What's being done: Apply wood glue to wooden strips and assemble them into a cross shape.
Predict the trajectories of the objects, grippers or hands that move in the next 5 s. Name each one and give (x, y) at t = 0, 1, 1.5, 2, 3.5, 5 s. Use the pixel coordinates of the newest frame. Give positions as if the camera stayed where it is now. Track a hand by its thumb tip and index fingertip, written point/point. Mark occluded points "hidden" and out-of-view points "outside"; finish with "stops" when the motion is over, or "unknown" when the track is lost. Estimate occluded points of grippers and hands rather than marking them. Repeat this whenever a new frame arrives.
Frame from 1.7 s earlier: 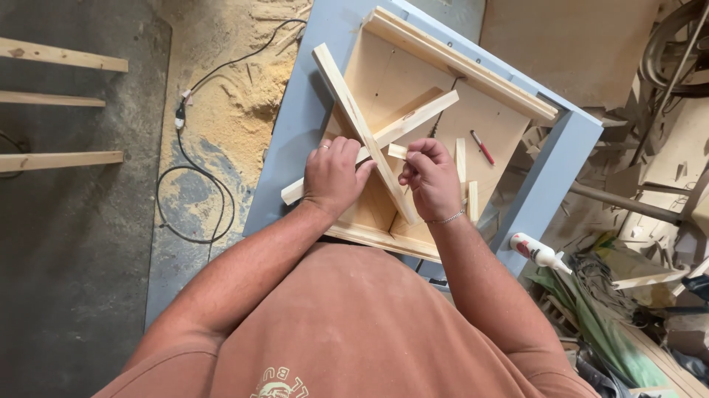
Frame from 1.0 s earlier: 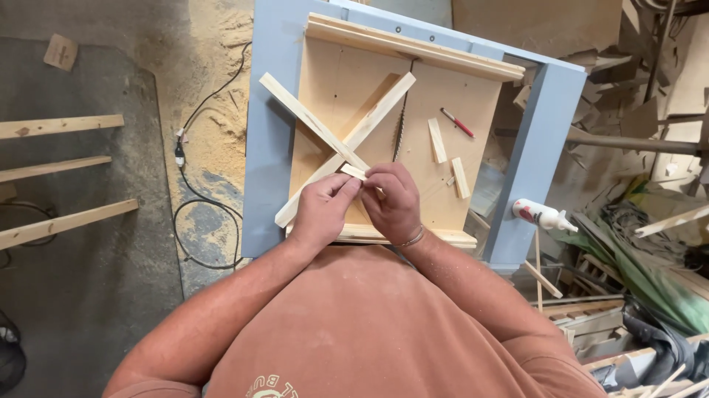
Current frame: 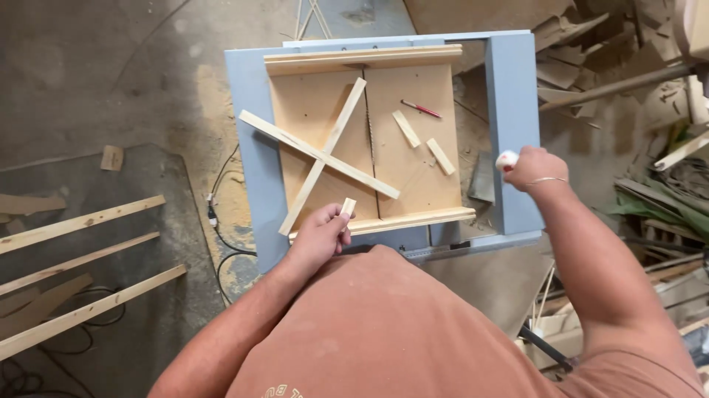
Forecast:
small thin wooden shim: (348, 208) (355, 224) (364, 229) (366, 234) (380, 252) (336, 216)
white glue bottle with red label: (507, 161) (442, 220) (427, 234) (428, 240) (441, 225) (543, 188)
left hand: (346, 215)/(354, 218) (354, 232)/(361, 240) (363, 238)/(372, 245) (364, 241)/(373, 250) (369, 247)/(374, 243) (330, 221)/(338, 226)
right hand: (504, 177)/(526, 163) (417, 232)/(443, 195) (404, 245)/(430, 210) (405, 250)/(428, 213) (423, 233)/(434, 201) (496, 178)/(507, 169)

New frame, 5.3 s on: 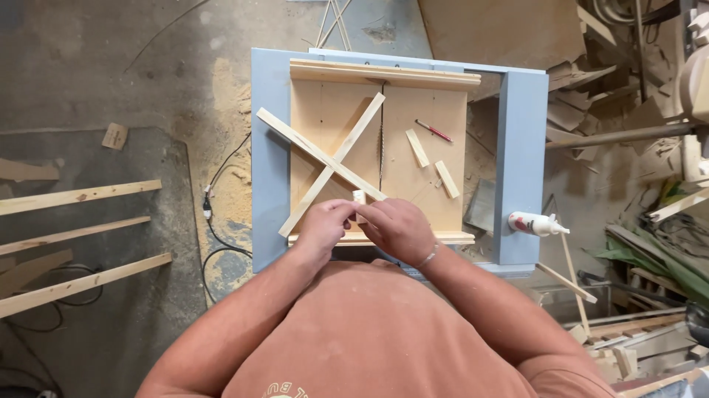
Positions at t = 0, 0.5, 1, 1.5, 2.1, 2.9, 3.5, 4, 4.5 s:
small thin wooden shim: (359, 202) (371, 177) (374, 171) (361, 183) (351, 195) (329, 188) (336, 180) (334, 176) (331, 173)
left hand: (356, 206)/(360, 209) (319, 170)/(324, 150) (315, 164)/(324, 146) (317, 164)/(325, 148) (316, 164)/(326, 150) (320, 164)/(323, 153) stops
right hand: (365, 219)/(356, 208) (379, 181)/(377, 179) (384, 172)/(384, 172) (363, 187)/(366, 182) (357, 197)/(357, 194) (330, 203)/(336, 201) (343, 185)/(341, 183) (337, 183)/(344, 188) (336, 181)/(344, 188)

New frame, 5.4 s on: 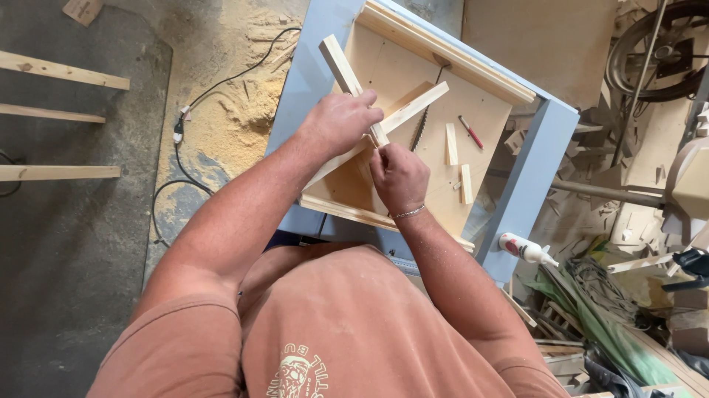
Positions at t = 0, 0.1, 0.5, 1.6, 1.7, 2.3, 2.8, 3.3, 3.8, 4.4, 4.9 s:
left hand: (364, 129)/(367, 122) (364, 128)/(367, 122) (362, 128)/(368, 123) (359, 137)/(370, 115) (378, 154)/(368, 134) (381, 146)/(367, 138) (379, 147)/(365, 140) (380, 145)/(366, 141) (382, 154)/(366, 138) (362, 156)/(366, 112) (358, 154)/(367, 111)
right hand: (377, 151)/(381, 157) (377, 150)/(382, 156) (376, 149)/(382, 154) (373, 164)/(383, 157) (372, 164)/(382, 158) (370, 167)/(377, 155) (367, 169)/(377, 158) (366, 171)/(378, 161) (375, 167)/(383, 158) (365, 158)/(383, 159) (365, 161)/(380, 157)

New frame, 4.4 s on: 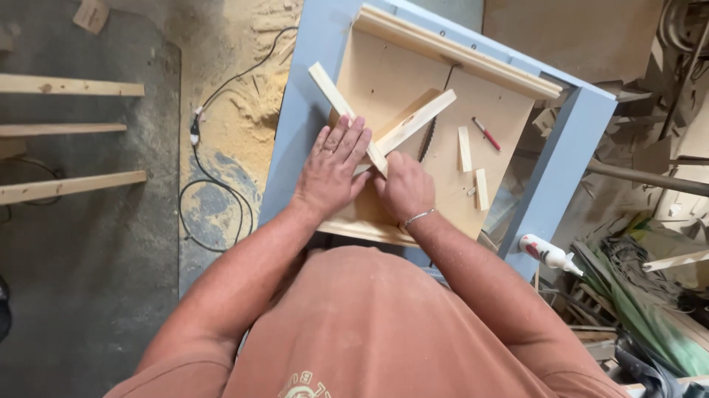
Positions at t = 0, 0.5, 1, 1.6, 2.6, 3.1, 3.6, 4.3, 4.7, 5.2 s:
small thin wooden shim: hidden hidden hidden hidden (362, 170) (353, 160) (352, 167) (358, 156) (363, 163) (363, 160)
left hand: (369, 174)/(370, 131) (365, 172)/(372, 130) (368, 174)/(372, 130) (406, 119)/(374, 113) (412, 119)/(378, 109) (403, 116)/(362, 124) (407, 124)/(370, 118) (399, 114)/(371, 115) (366, 123)/(356, 115) (365, 135)/(354, 126)
right hand: (374, 172)/(393, 171) (374, 174)/(391, 169) (375, 175)/(391, 165) (378, 179)/(395, 172) (370, 180)/(382, 168) (364, 178)/(377, 169) (359, 171)/(372, 163) (362, 171)/(376, 159) (368, 175)/(378, 158) (362, 163)/(378, 166)

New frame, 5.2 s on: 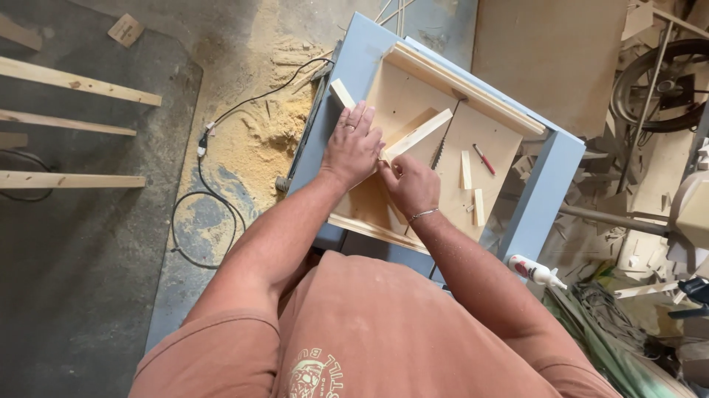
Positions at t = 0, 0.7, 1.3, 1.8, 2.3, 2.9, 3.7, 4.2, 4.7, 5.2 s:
wooden cross assembly: (379, 158) (377, 158) (378, 157) (384, 158) (374, 158) (389, 133) (367, 137) (383, 155) (376, 154) (382, 155)
small thin wooden shim: (382, 164) (381, 158) (382, 156) (428, 175) (420, 192) (428, 198) (431, 207) (472, 192) (458, 223) (467, 233)
left hand: (386, 142)/(377, 133) (384, 142)/(374, 136) (384, 141)/(373, 135) (379, 143)/(374, 128) (350, 189)/(341, 178) (380, 179)/(355, 167) (368, 204)/(372, 193) (365, 195)/(364, 185) (358, 168)/(351, 167) (426, 214)/(422, 213)
right hand: (381, 165)/(394, 170) (379, 161)/(387, 166) (389, 153)/(389, 165) (429, 177)/(423, 191) (427, 198)/(424, 203) (437, 193)/(431, 198) (441, 202)/(437, 206) (480, 200)/(484, 193) (465, 228)/(465, 222) (474, 238)/(474, 241)

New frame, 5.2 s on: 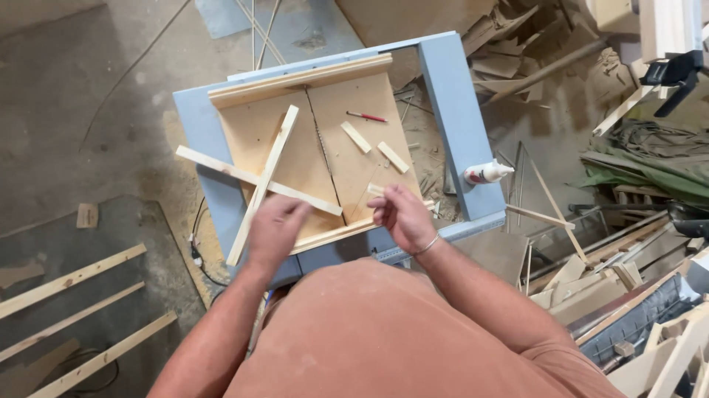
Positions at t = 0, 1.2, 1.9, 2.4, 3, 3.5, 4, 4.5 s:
small thin wooden shim: (377, 190) (341, 208) (284, 212) (281, 219) (289, 214) (294, 219) (301, 217) (304, 218)
white glue bottle with red label: (486, 174) (463, 150) (451, 159) (698, 143) (360, 220) (350, 222) (353, 220) (355, 218)
left hand: (310, 206)/(309, 207) (337, 211)/(338, 229) (280, 218)/(285, 225) (279, 223)/(280, 234) (283, 217)/(290, 219) (286, 224)/(293, 226) (294, 220)/(301, 222) (296, 220)/(303, 222)
right hand: (387, 190)/(388, 192) (450, 154)/(462, 139) (457, 187)/(469, 155) (703, 175)/outside (336, 250)/(351, 201) (327, 249)/(339, 206) (332, 245)/(339, 207) (334, 243)/(340, 203)

